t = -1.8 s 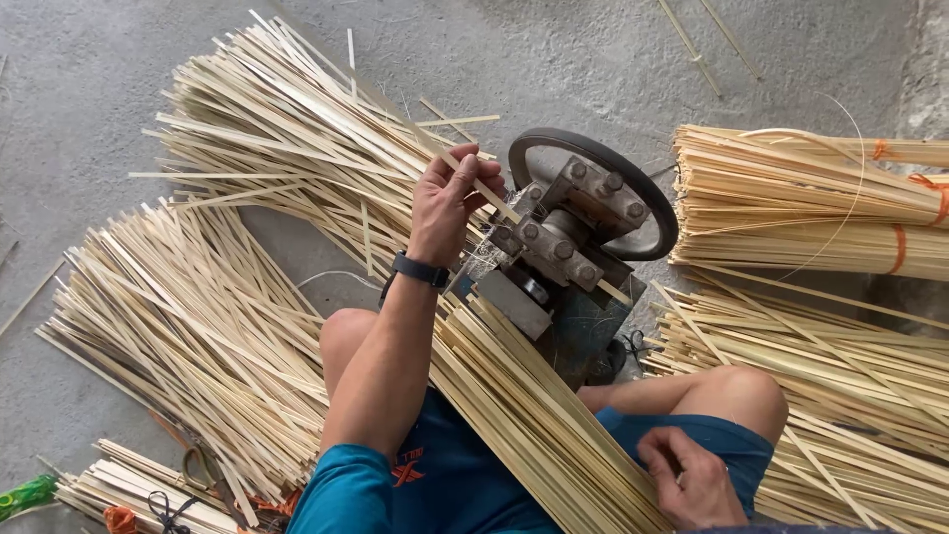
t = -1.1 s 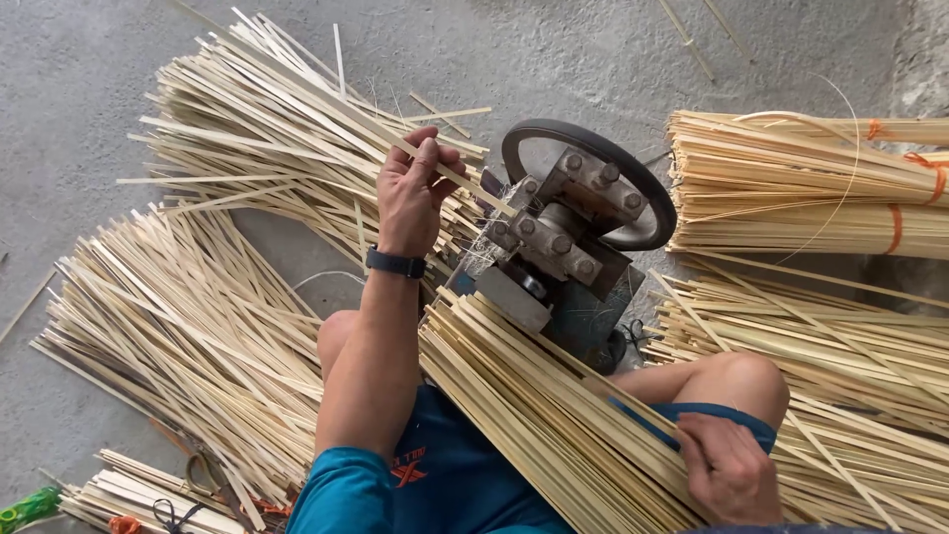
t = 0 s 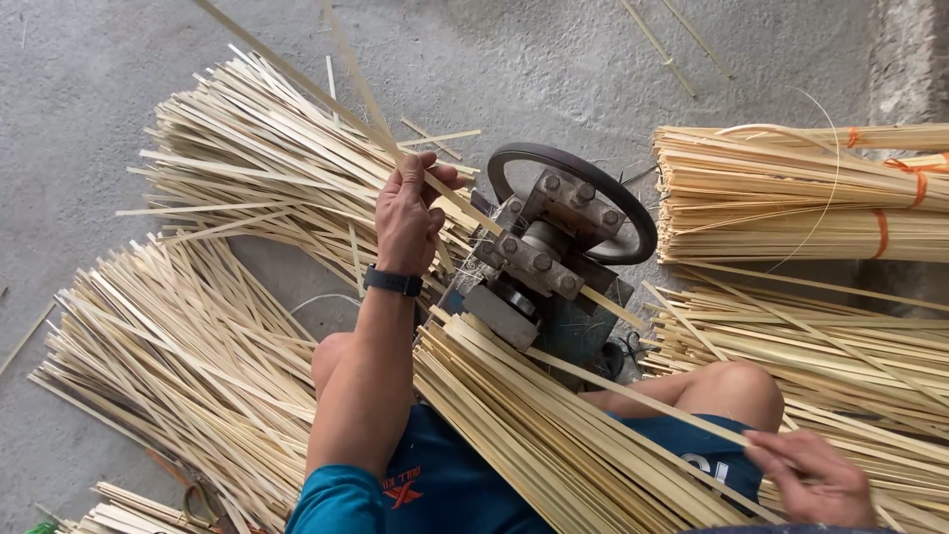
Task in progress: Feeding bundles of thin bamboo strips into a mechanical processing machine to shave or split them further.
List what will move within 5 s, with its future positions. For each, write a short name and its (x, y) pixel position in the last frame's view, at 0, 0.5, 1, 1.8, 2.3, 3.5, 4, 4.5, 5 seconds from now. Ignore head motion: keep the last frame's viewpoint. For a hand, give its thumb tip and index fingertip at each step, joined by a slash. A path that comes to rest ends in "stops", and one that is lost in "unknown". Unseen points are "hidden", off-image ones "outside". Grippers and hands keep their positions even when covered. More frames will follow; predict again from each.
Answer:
bunch of shaved bamboo strips: (378, 126) (320, 125) (380, 131) (376, 129) (366, 126) (368, 125) (367, 126) (336, 131) (376, 134)
pale bamboo strip: (697, 421) (714, 385) (410, 164) hidden hidden hidden hidden hidden hidden
pale bamboo strip: hidden hidden (694, 427) (603, 313) (294, 119) hidden hidden hidden hidden
dark bamboo strip: hidden hidden hidden hidden hidden (595, 307) (286, 86) hidden hidden
pale bamboo strip: hidden hidden hidden hidden hidden (653, 434) (738, 402) (638, 332) (316, 100)
left hand: (409, 161)/(432, 160) (347, 157)/(375, 152) (411, 158)/(427, 166) (416, 155)/(427, 173) (396, 155)/(413, 163) (418, 169)/(426, 177) (402, 161)/(420, 166) (377, 159)/(388, 170) (414, 157)/(428, 171)
right hand: (761, 451)/(755, 439) (690, 416)/(697, 389) (745, 449)/(742, 439) (639, 446)/(640, 440) (680, 447)/(683, 438) (659, 428)/(665, 412) (800, 441)/(802, 433) (657, 442)/(660, 418) (703, 449)/(699, 433)

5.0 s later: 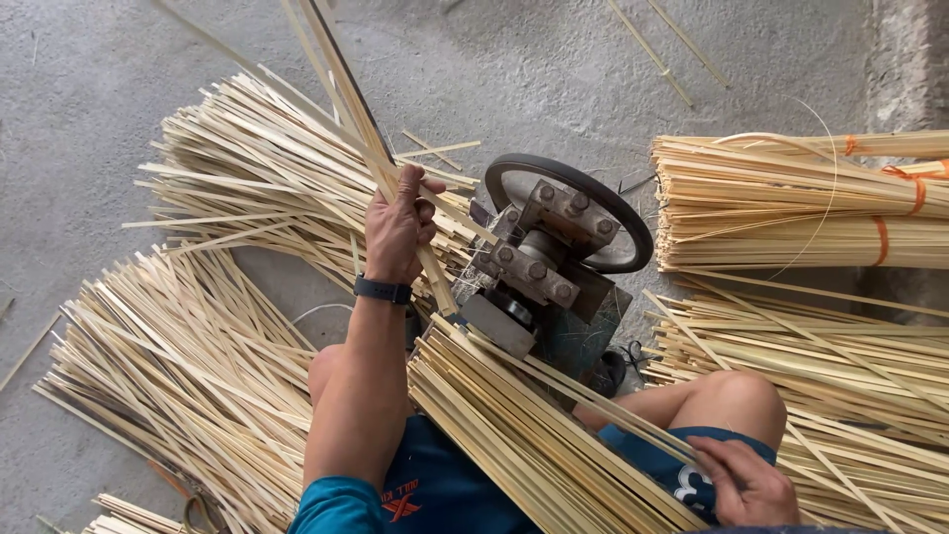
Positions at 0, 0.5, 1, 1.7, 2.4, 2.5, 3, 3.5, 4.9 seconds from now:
bunch of shaved bamboo strips: (371, 145) (331, 141) (380, 136) (319, 139) (358, 142) (343, 138) (353, 138) (376, 143) (338, 141)
pale bamboo strip: (652, 438) (723, 406) (431, 204) hidden hidden hidden hidden hidden hidden
dark bamboo strip: hidden hidden hidden hidden (653, 437) (687, 437) (719, 394) (353, 135) hidden
left hand: (408, 167)/(422, 180) (360, 169)/(386, 175) (416, 170)/(429, 179) (349, 165)/(376, 173) (395, 165)/(413, 178) (377, 165)/(394, 170) (403, 176)/(405, 171) (411, 166)/(427, 177) (372, 166)/(392, 166)
right hand: (701, 455)/(696, 438) (733, 420)/(740, 407) (695, 453)/(698, 447) (664, 436)/(671, 411) (685, 463)/(688, 450) (723, 457)/(727, 447) (705, 413)/(713, 391) (743, 459)/(738, 444) (719, 460)/(728, 456)

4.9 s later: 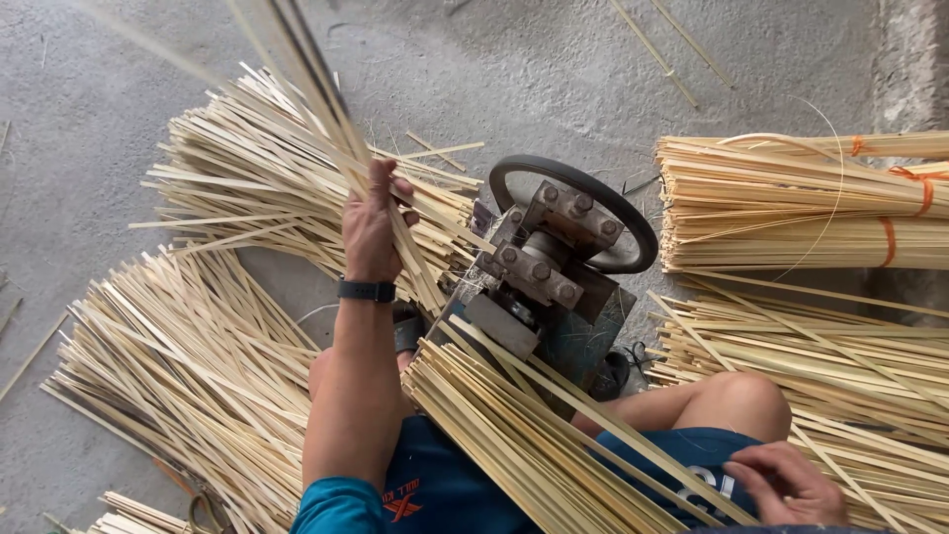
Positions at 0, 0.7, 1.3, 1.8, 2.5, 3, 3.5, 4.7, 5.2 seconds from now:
bunch of shaved bamboo strips: (344, 144) (350, 143) (377, 146) (380, 145) (347, 143) (387, 143) (354, 146) (324, 154) (378, 150)
pale bamboo strip: hidden (732, 420) (701, 386) (317, 120) hidden hidden hidden hidden hidden
pale bamboo strip: hidden hidden hidden hidden hidden (655, 419) (726, 403) hidden hidden
pale bamboo strip: hidden hidden hidden hidden hidden hidden hidden (720, 399) (485, 240)
left hand: (378, 169)/(397, 169) (384, 168)/(398, 177) (425, 182)/(428, 181) (421, 175)/(429, 180) (391, 169)/(403, 180) (422, 177)/(441, 193) (393, 169)/(405, 180) (367, 165)/(380, 175) (416, 173)/(421, 173)
right hand: (723, 465)/(732, 461) (809, 476)/(808, 471) (741, 436)/(766, 419) (714, 512)/(711, 490) (687, 386)/(687, 372) (661, 429)/(663, 413) (718, 408)/(728, 388) (764, 433)/(774, 416) unknown

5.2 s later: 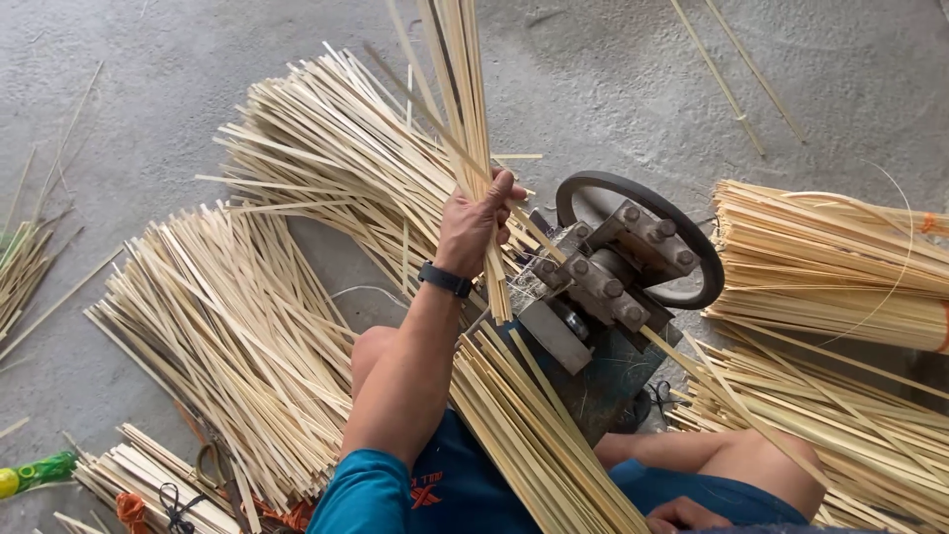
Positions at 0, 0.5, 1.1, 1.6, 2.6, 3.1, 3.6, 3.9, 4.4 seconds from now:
bunch of shaved bamboo strips: (470, 148) (452, 148) (467, 151) (448, 141) (467, 147) (424, 140) (441, 140) (456, 142) (472, 145)
pale bamboo strip: hidden (765, 462) (551, 256) (392, 110) hidden hidden hidden hidden hidden
pale bamboo strip: hidden hidden hidden (764, 476) (429, 117) hidden hidden hidden hidden
pale bamboo strip: hidden hidden hidden hidden hidden (694, 487) (736, 471) (769, 458) (502, 184)
left hand: (503, 176)/(504, 177) (481, 167)/(488, 179) (501, 177)/(501, 176) (475, 165)/(482, 180) (507, 179)/(506, 177) (458, 160)/(463, 168) (480, 171)/(481, 174) (509, 189)/(492, 176) (507, 182)/(507, 180)

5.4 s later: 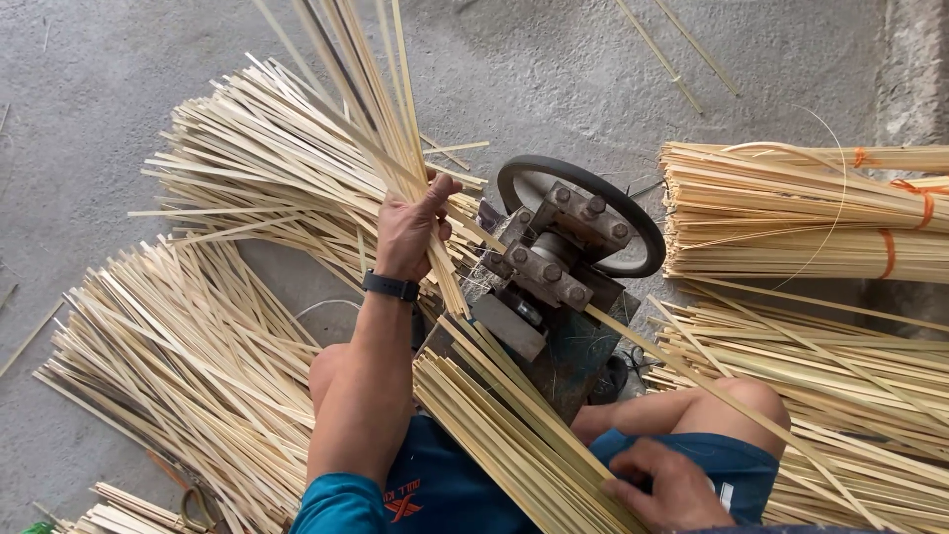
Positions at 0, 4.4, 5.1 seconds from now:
left hand: (443, 180)/(438, 174) (456, 224)/(446, 195) (433, 183)/(447, 179)
right hand: (610, 480)/(619, 458) (726, 466)/(732, 443) (795, 474)/(799, 464)

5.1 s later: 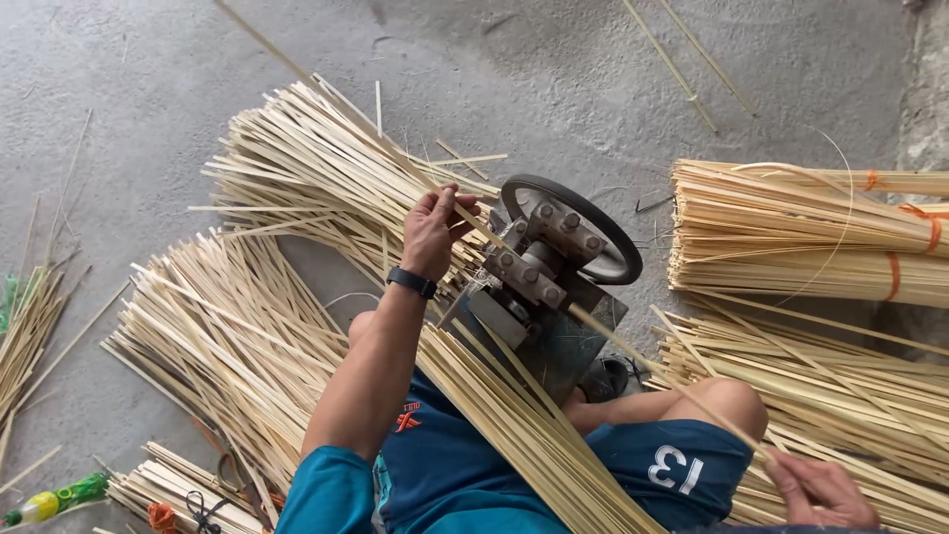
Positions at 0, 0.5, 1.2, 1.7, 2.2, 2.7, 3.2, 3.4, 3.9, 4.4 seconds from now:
small bunch of shaved bamboo strips: (378, 136) (395, 128) (402, 128) (391, 150) (413, 149) (352, 135) (425, 145) (422, 143) (351, 134) (411, 146)
pale bamboo strip: (704, 408) (677, 390) (328, 119) hidden hidden hidden hidden hidden hidden hidden
pale bamboo strip: hidden hidden (622, 416) (685, 396) (454, 208) hidden hidden hidden hidden hidden
pale bamboo strip: hidden hidden hidden hidden (661, 431) (709, 404) (598, 331) (425, 188) hidden hidden
pale bamboo strip: hidden hidden hidden hidden hidden hidden hidden (639, 436) (695, 406) (449, 201)
left hand: (443, 190)/(456, 187) (434, 193)/(443, 203) (433, 189)/(449, 194) (429, 193)/(436, 204) (438, 192)/(452, 199) (387, 178)/(406, 181) (449, 195)/(459, 214) (445, 187)/(451, 203) (375, 169)/(397, 176) (440, 184)/(444, 195)
right hand: (759, 465)/(764, 456) (631, 418)/(645, 400) (661, 439)/(659, 425) (678, 411)/(680, 393) (681, 445)/(680, 438) (797, 469)/(795, 461) (611, 454)/(615, 443) (669, 454)/(667, 448) (698, 424)/(703, 401) (611, 461)/(617, 459)

